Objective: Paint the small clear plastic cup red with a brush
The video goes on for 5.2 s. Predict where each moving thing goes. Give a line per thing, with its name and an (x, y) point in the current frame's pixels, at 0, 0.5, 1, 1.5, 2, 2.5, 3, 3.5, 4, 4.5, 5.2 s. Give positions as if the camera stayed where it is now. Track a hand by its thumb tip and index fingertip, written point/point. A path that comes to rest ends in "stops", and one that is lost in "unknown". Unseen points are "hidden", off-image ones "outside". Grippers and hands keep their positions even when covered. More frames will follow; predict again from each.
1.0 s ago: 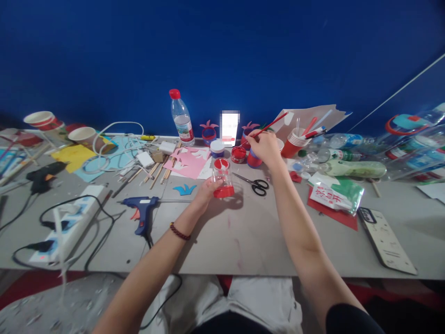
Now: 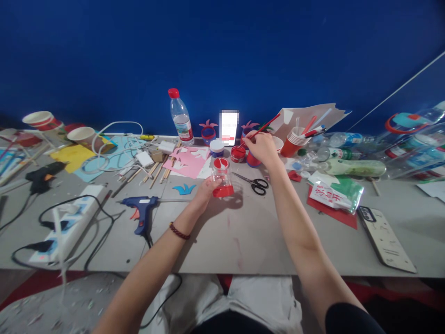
long red paintbrush: (261, 131) (264, 127) (261, 130) (271, 123) (266, 125) (265, 127) (271, 125) (264, 128) (280, 123) (286, 132) (285, 177)
right hand: (245, 138)/(243, 143) (248, 139)/(245, 145) (247, 139)/(242, 143) (252, 136)/(248, 140) (252, 138)/(247, 143) (248, 137)/(244, 142) (254, 134)/(250, 140) (250, 138)/(245, 143) (262, 130)/(258, 134) (269, 124)/(266, 136) (270, 172)/(271, 175)

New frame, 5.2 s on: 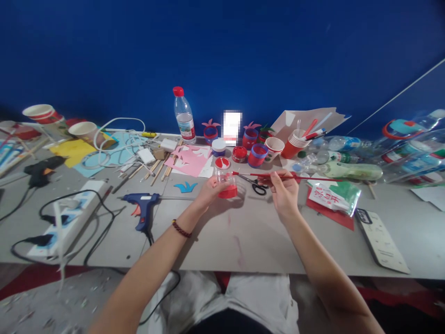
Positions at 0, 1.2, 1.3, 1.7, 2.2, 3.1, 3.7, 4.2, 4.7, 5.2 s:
long red paintbrush: (286, 177) (288, 182) (290, 182) (286, 186) (287, 184) (286, 186) (289, 184) stops
right hand: (272, 172)/(272, 175) (270, 174)/(272, 179) (273, 175)/(273, 180) (265, 180)/(266, 184) (267, 177)/(267, 181) (264, 180)/(263, 184) (272, 177)/(272, 181) stops

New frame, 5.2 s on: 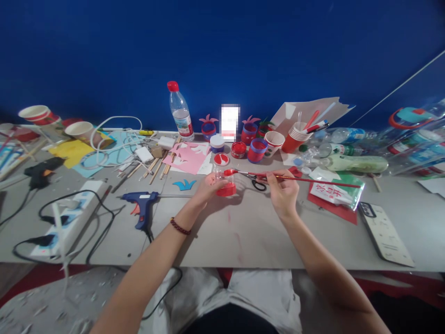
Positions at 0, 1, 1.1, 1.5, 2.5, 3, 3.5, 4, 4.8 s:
long red paintbrush: (289, 178) (285, 174) (285, 174) (284, 175) (291, 195) (284, 215) (282, 209) (290, 200) (282, 218)
right hand: (268, 172)/(268, 175) (270, 169)/(271, 173) (271, 169)/(271, 173) (271, 170)/(272, 174) (260, 183)/(258, 183) (251, 192)/(246, 193) (249, 192)/(245, 192) (259, 185)/(255, 185) (249, 192)/(245, 194)

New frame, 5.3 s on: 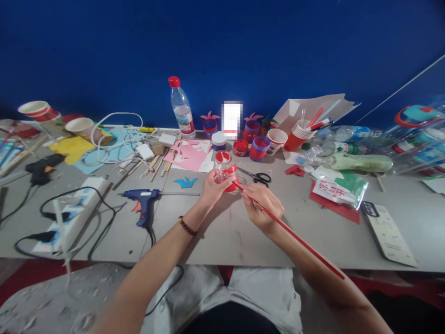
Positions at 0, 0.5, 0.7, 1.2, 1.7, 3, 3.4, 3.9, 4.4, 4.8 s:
long red paintbrush: (276, 220) (276, 217) (276, 213) (283, 208) (279, 219) (283, 210) (288, 207) (275, 228) (269, 229) (269, 222)
right hand: (244, 194)/(241, 195) (243, 195)/(240, 195) (246, 193)/(243, 192) (256, 187)/(251, 188) (250, 191)/(246, 191) (253, 188)/(248, 189) (260, 185)/(256, 188) (242, 195)/(240, 194) (237, 198)/(234, 196) (239, 197)/(236, 196)

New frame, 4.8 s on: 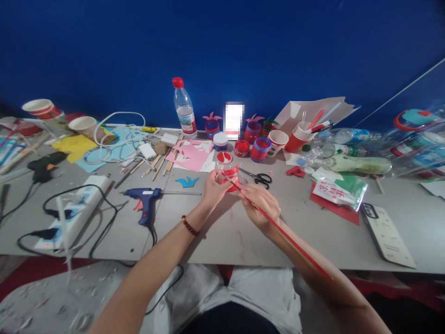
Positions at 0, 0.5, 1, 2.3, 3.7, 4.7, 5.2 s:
long red paintbrush: (271, 221) (280, 217) (277, 224) (281, 220) (274, 222) (278, 229) (276, 223)
right hand: (240, 197)/(238, 196) (250, 191)/(247, 191) (243, 197)/(242, 196) (245, 194)/(244, 194) (241, 197)/(239, 196) (246, 199)/(244, 199) (246, 195)/(243, 196)

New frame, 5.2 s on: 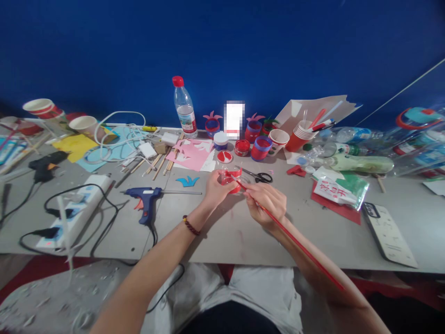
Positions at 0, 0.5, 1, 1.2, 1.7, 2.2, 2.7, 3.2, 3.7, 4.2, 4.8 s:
long red paintbrush: (277, 223) (286, 232) (278, 224) (284, 221) (299, 211) (304, 195) (299, 203) (295, 206) (305, 197) (286, 206) (301, 199)
right hand: (246, 194)/(243, 196) (249, 198)/(249, 201) (247, 194)/(244, 198) (252, 191)/(249, 196) (257, 189)/(255, 190) (265, 180)/(260, 180) (258, 186)/(257, 186) (258, 185)/(254, 186) (268, 180)/(265, 181) (251, 187)/(248, 187) (262, 182)/(259, 185)

